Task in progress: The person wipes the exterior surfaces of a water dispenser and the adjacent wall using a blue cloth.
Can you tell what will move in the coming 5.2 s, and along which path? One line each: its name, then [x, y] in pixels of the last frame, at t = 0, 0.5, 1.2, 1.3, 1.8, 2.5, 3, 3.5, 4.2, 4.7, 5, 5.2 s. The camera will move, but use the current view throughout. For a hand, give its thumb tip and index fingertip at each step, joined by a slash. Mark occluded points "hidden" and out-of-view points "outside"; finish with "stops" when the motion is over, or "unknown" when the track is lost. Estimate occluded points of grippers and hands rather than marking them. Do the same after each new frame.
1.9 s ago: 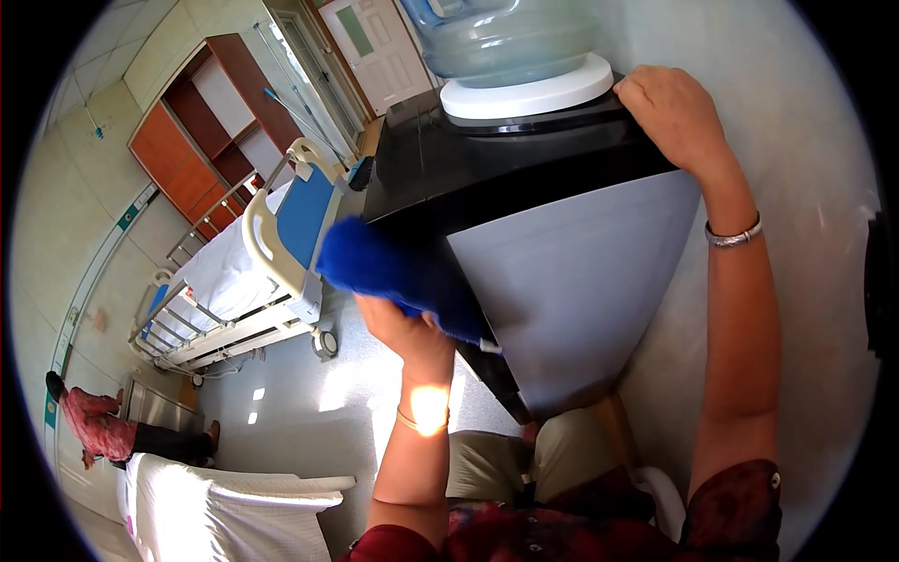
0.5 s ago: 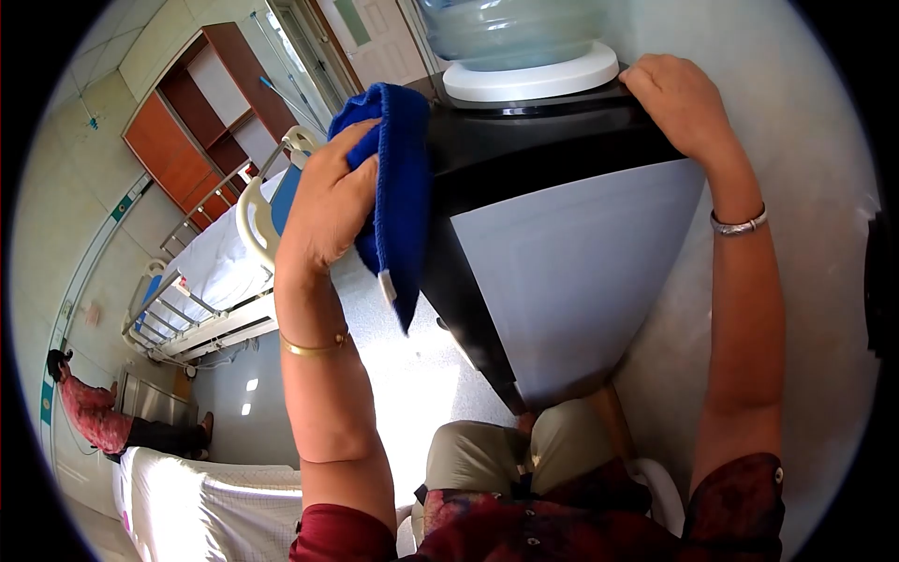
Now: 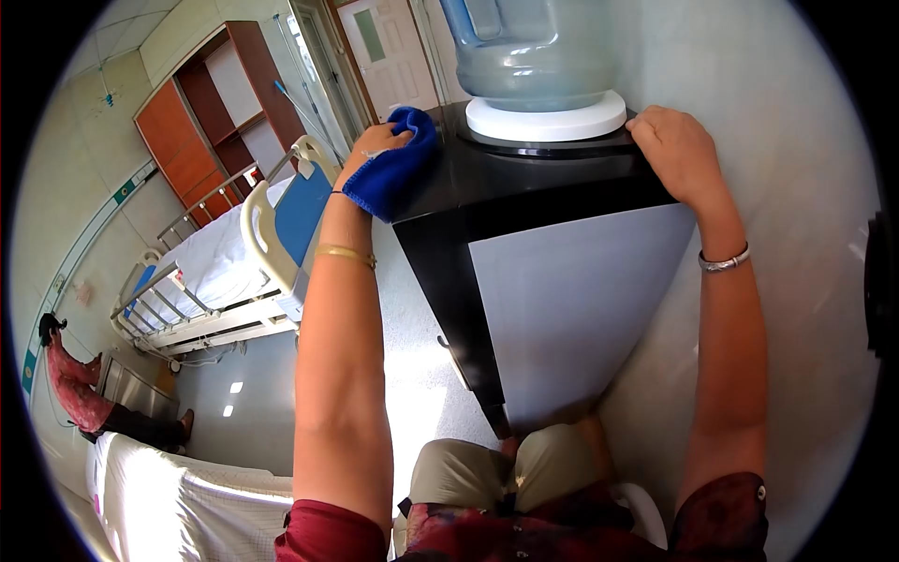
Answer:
blue cloth: [393, 166] [412, 243] [443, 209] [445, 211] [428, 195] [414, 125] [381, 185] [416, 325] [509, 372] [519, 330] [489, 401] [481, 417]
left hand: [411, 144]/[411, 146] [395, 227]/[396, 205] [446, 217]/[430, 181] [433, 205]/[412, 178] [440, 155]/[427, 159] [438, 103]/[432, 124] [419, 152]/[424, 156] [433, 291]/[408, 264] [523, 362]/[521, 330] [538, 342]/[527, 294] [509, 405]/[513, 378] [500, 412]/[503, 392]

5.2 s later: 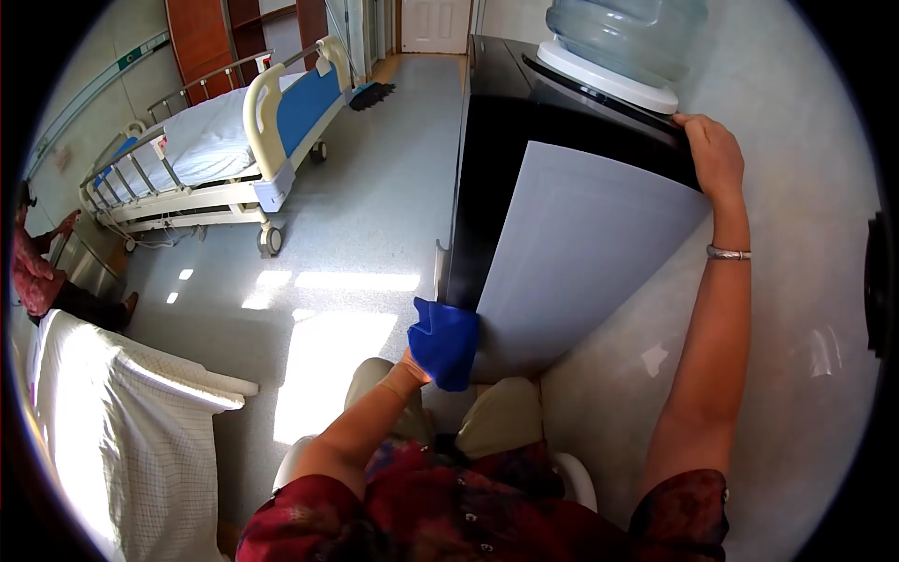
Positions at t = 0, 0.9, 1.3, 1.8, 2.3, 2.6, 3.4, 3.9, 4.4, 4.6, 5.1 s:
blue cloth: [445, 341] [444, 354] [443, 317] [446, 281] [435, 287] [429, 279] [442, 309] [484, 216] [511, 154] [515, 268] [489, 277]
left hand: [466, 341]/[474, 322] [465, 357]/[464, 346] [471, 307]/[449, 279] [466, 263]/[454, 227] [456, 278]/[451, 243] [455, 267]/[449, 247] [467, 301]/[469, 298] [534, 234]/[535, 198] [562, 197]/[572, 166] [532, 296]/[545, 268] [501, 282]/[519, 262]

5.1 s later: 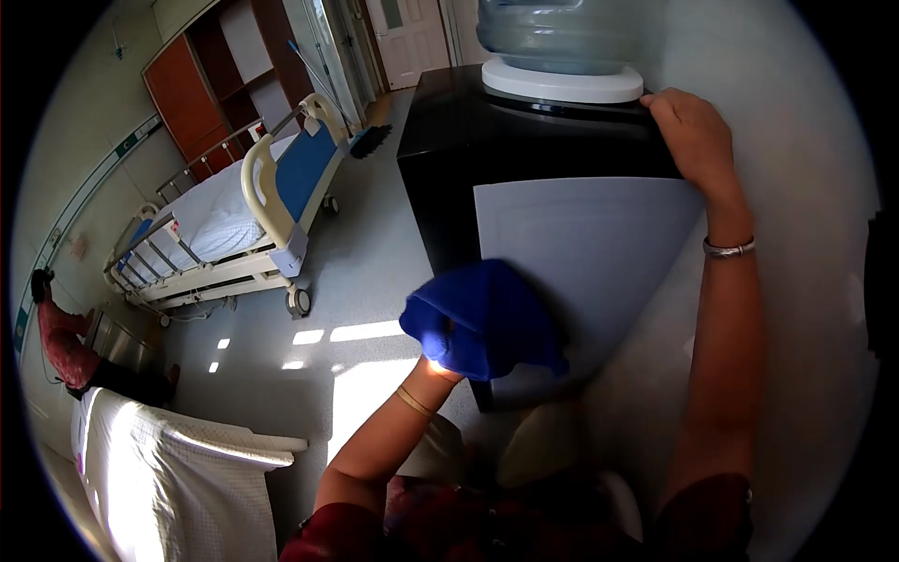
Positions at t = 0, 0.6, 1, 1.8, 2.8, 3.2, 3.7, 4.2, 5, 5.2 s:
blue cloth: [485, 319] [594, 244] [549, 242] [475, 260] [448, 266] [552, 238] [652, 225] [593, 280] [521, 229] [537, 309]
left hand: [496, 323]/[514, 297] [616, 256]/[627, 212] [549, 243]/[552, 197] [482, 243]/[463, 206] [452, 251]/[441, 212] [562, 246]/[569, 196] [675, 235]/[686, 210] [577, 295]/[594, 274] [513, 222]/[528, 184] [543, 256]/[534, 235]
right hand: [660, 100]/[663, 119] [655, 100]/[661, 126] [659, 102]/[658, 124] [659, 106]/[659, 129] [660, 104]/[656, 121] [658, 110]/[655, 128] [653, 104]/[660, 128] [652, 107]/[655, 130] [547, 363]/[564, 333] [577, 338]/[618, 252]

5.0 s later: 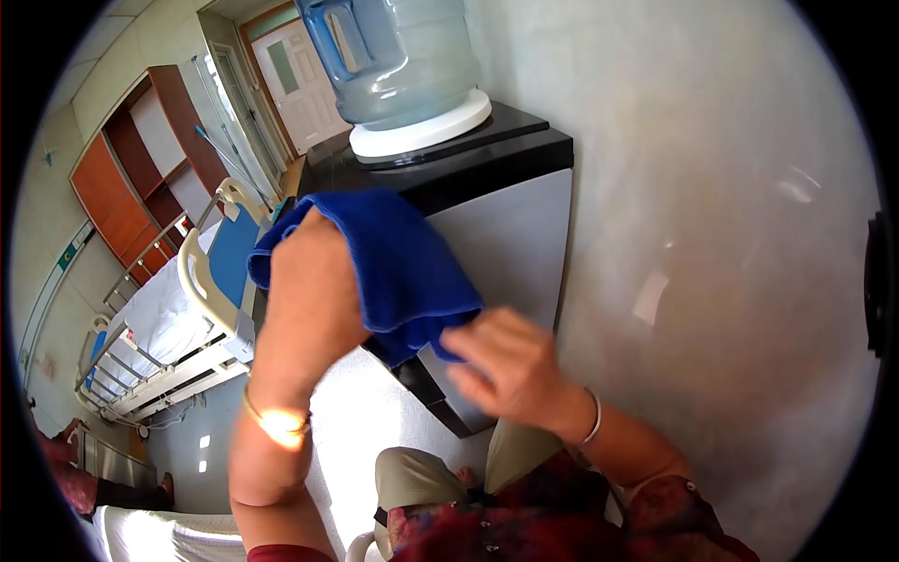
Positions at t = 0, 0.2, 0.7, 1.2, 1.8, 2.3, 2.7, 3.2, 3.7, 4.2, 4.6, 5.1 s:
blue cloth: [391, 270] [415, 327] [462, 360] [484, 381] [417, 376] [408, 380] [452, 371] [456, 387] [473, 389] [445, 380] [445, 366] [448, 376]
left hand: [384, 266]/[386, 234] [404, 286]/[398, 272] [408, 370]/[428, 343] [468, 393]/[463, 337] [350, 343]/[425, 335] [355, 374]/[399, 336] [394, 387]/[403, 363] [381, 388]/[363, 358] [395, 402]/[389, 373] [368, 386]/[326, 336] [344, 378]/[346, 365] [362, 383]/[382, 374]
right hand: [455, 368]/[458, 340] [458, 339]/[474, 262] [521, 266]/[511, 285] [463, 325]/[443, 346] [496, 391]/[445, 401] [451, 400]/[425, 406] [510, 345]/[485, 332] [538, 342]/[524, 320] [550, 339]/[535, 310] [545, 313]/[541, 270] [548, 305]/[535, 295] [537, 323]/[513, 337]

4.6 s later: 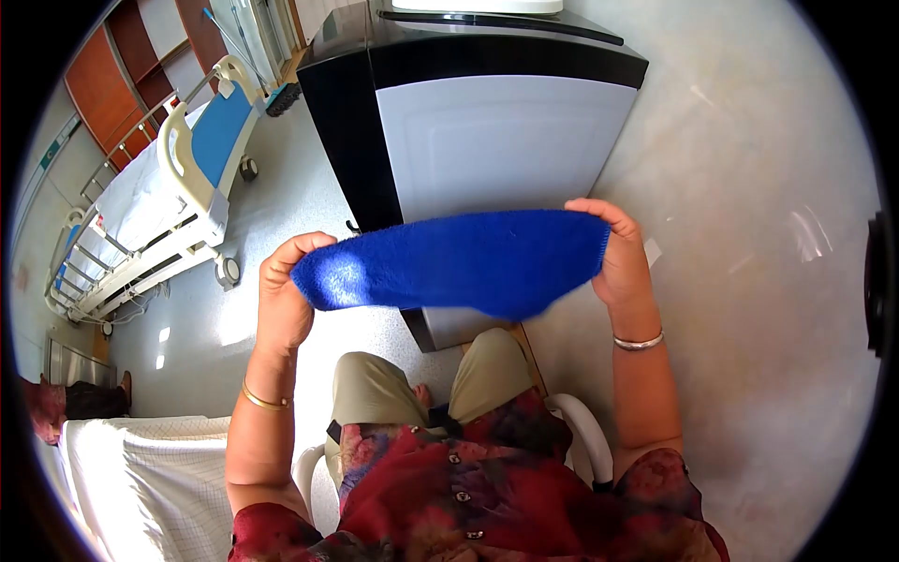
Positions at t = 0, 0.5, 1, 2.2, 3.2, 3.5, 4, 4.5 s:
blue cloth: [452, 261] [448, 276] [420, 289] [485, 256] [363, 66] [400, 82] [565, 42] [607, 85]
left hand: [325, 258]/[330, 243] [345, 268]/[370, 262] [463, 353]/[458, 285] [316, 484]/[299, 465] [313, 488]/[298, 479] [313, 487]/[297, 478] [312, 491]/[294, 482] [314, 487]/[292, 474]
right hand: [579, 222]/[568, 207] [556, 240]/[528, 248] [470, 296]/[470, 265] [477, 281]/[458, 270] outside/[374, 18] [420, 52]/[382, 10] [553, 26]/[559, 11] [617, 41]/[629, 42]

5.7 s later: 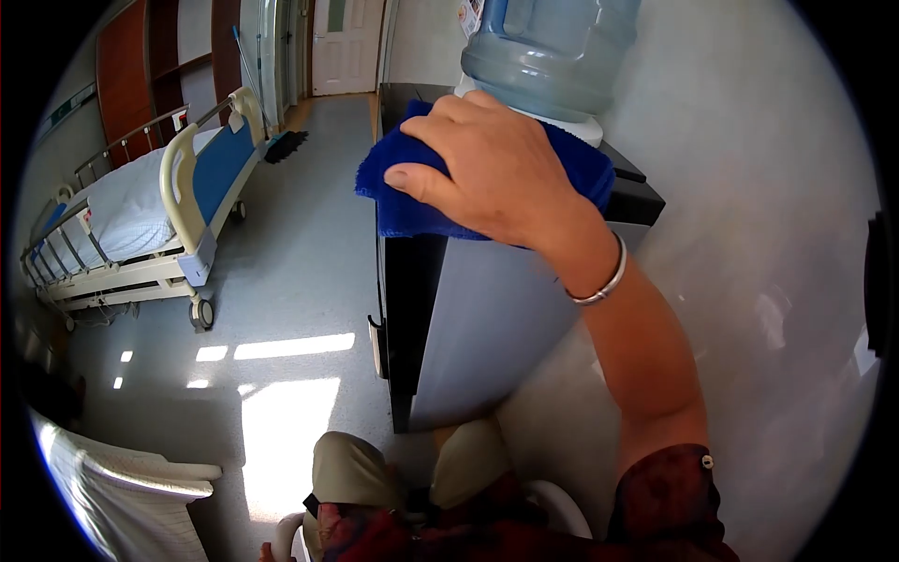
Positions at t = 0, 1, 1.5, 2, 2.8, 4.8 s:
blue cloth: [478, 180] [455, 352] [578, 256] [497, 332] [607, 254] hidden
right hand: [397, 177]/[430, 146] [438, 368]/[422, 362] [567, 261]/[563, 252] [470, 348]/[458, 341] [610, 265]/[613, 244] unknown

